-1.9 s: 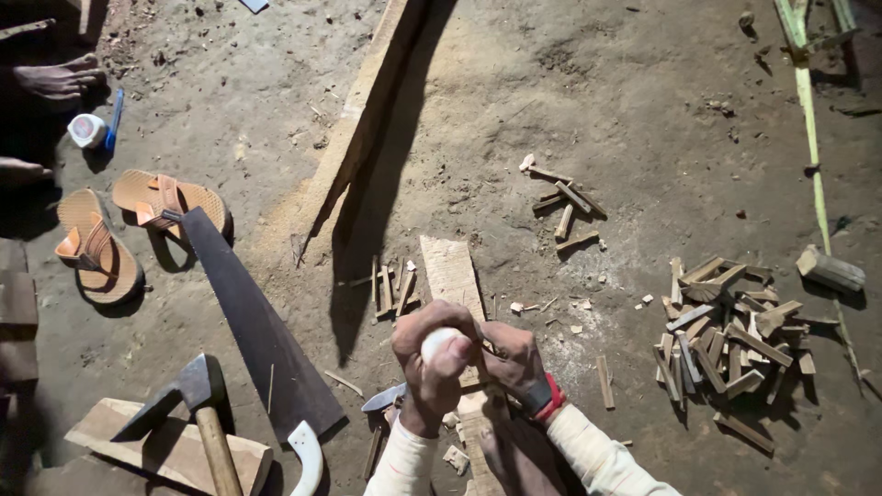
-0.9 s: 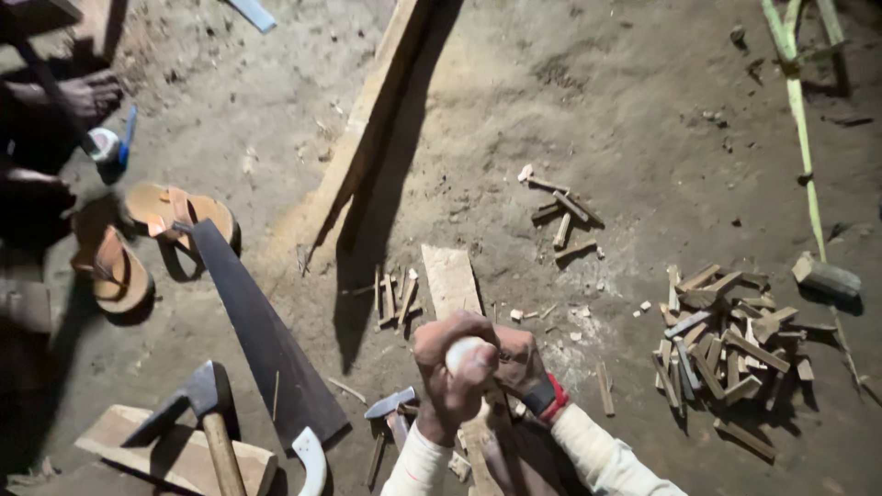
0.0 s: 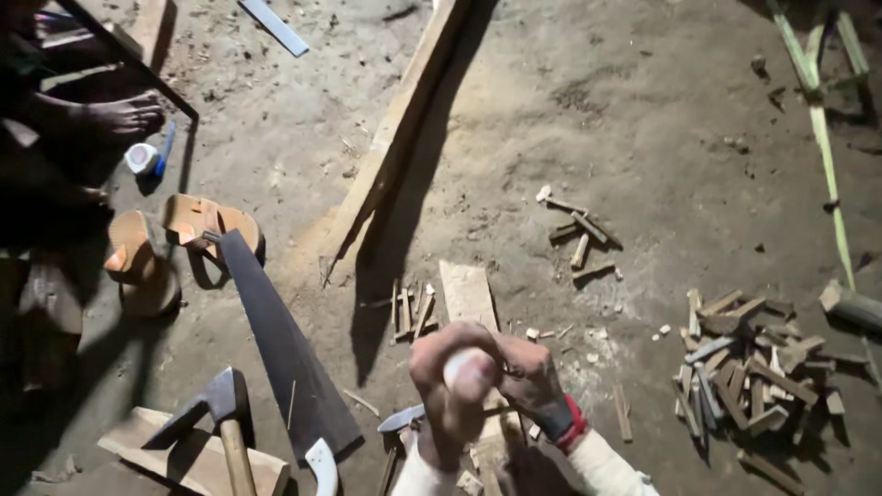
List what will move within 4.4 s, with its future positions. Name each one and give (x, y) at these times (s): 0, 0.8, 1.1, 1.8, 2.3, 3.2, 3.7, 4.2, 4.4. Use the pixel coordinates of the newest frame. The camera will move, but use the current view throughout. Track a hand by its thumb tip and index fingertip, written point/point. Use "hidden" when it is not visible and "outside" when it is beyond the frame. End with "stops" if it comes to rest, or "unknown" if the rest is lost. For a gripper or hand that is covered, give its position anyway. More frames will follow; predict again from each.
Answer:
chisel with pale yellow handle: (467, 371) (423, 378) (429, 392) (435, 399) (437, 371) (454, 351) (467, 355) (463, 361) (467, 363)
thin wooden peg: hidden (515, 365) (553, 300) (598, 251) stops
left hand: (480, 368)/(491, 356) (386, 375)/(399, 366) (408, 394)/(415, 381) (417, 401)/(423, 384) (420, 366)/(432, 357) (456, 335)/(475, 333) (479, 340)/(492, 339) (476, 348)/(488, 343) (479, 351)/(493, 346)
right hand: (485, 370)/(481, 346) (529, 363)/(528, 325) (565, 285)/(578, 264) (689, 385)/(703, 377) (596, 360)/(590, 342) (487, 379)/(487, 360) (490, 377)/(491, 359) (484, 368)/(492, 358) (484, 371)/(491, 355)

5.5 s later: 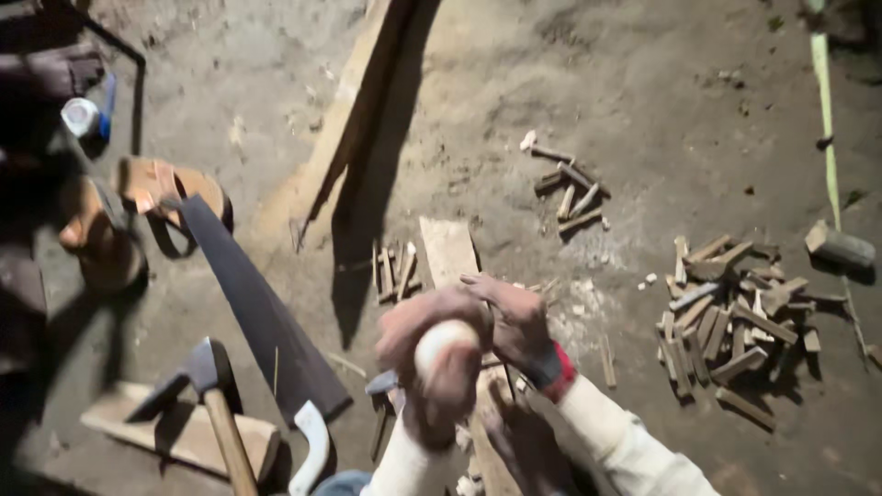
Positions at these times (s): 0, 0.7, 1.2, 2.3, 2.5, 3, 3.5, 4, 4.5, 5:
chisel with pale yellow handle: (448, 351) (425, 332) (395, 340) (469, 355) (421, 329) (382, 337) (393, 300) (405, 289) (406, 291) (450, 299)
small pale wooden stick: hidden (475, 320) (475, 325) (470, 328) (469, 329) (471, 347) (466, 343) (468, 347) (468, 347) (482, 335)
left hand: (462, 329)/(471, 310) (423, 324)/(434, 302) (333, 345)/(368, 332) (488, 329)/(483, 312) (427, 320)/(430, 306) (408, 329)/(370, 311) (419, 300)/(391, 268) (427, 283)/(405, 261) (434, 285)/(408, 263) (489, 294)/(449, 269)
right hand: (475, 328)/(470, 300) (476, 328)/(468, 306) (470, 334)/(464, 316) (459, 326)/(454, 316) (473, 339)/(459, 311) (474, 326)/(478, 288) (474, 333)/(463, 318) (477, 340)/(465, 325) (478, 340)/(465, 327) (492, 344)/(485, 327)

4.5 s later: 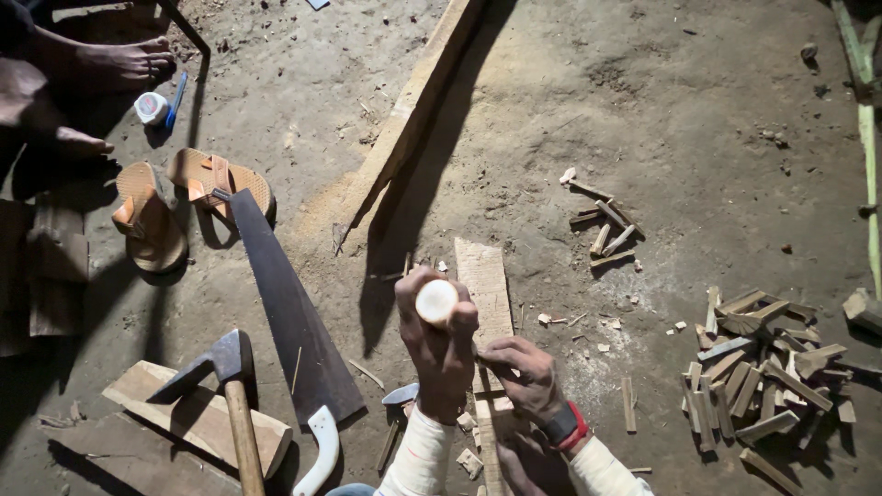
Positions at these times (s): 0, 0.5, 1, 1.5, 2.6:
chisel with pale yellow handle: (440, 306) (481, 319) (475, 355) (455, 343) (419, 370)
small pale wooden stick: (484, 372) (499, 361) (513, 351) (503, 343) (629, 197)
left hand: (469, 303)/(443, 279) (521, 319)/(484, 289) (486, 363)/(477, 332) (468, 340)/(463, 323) (410, 369)/(416, 349)
right hand: (494, 366)/(483, 352) (509, 372)/(504, 354) (516, 355)/(512, 343) (513, 340)/(512, 329) (744, 379)/(752, 368)

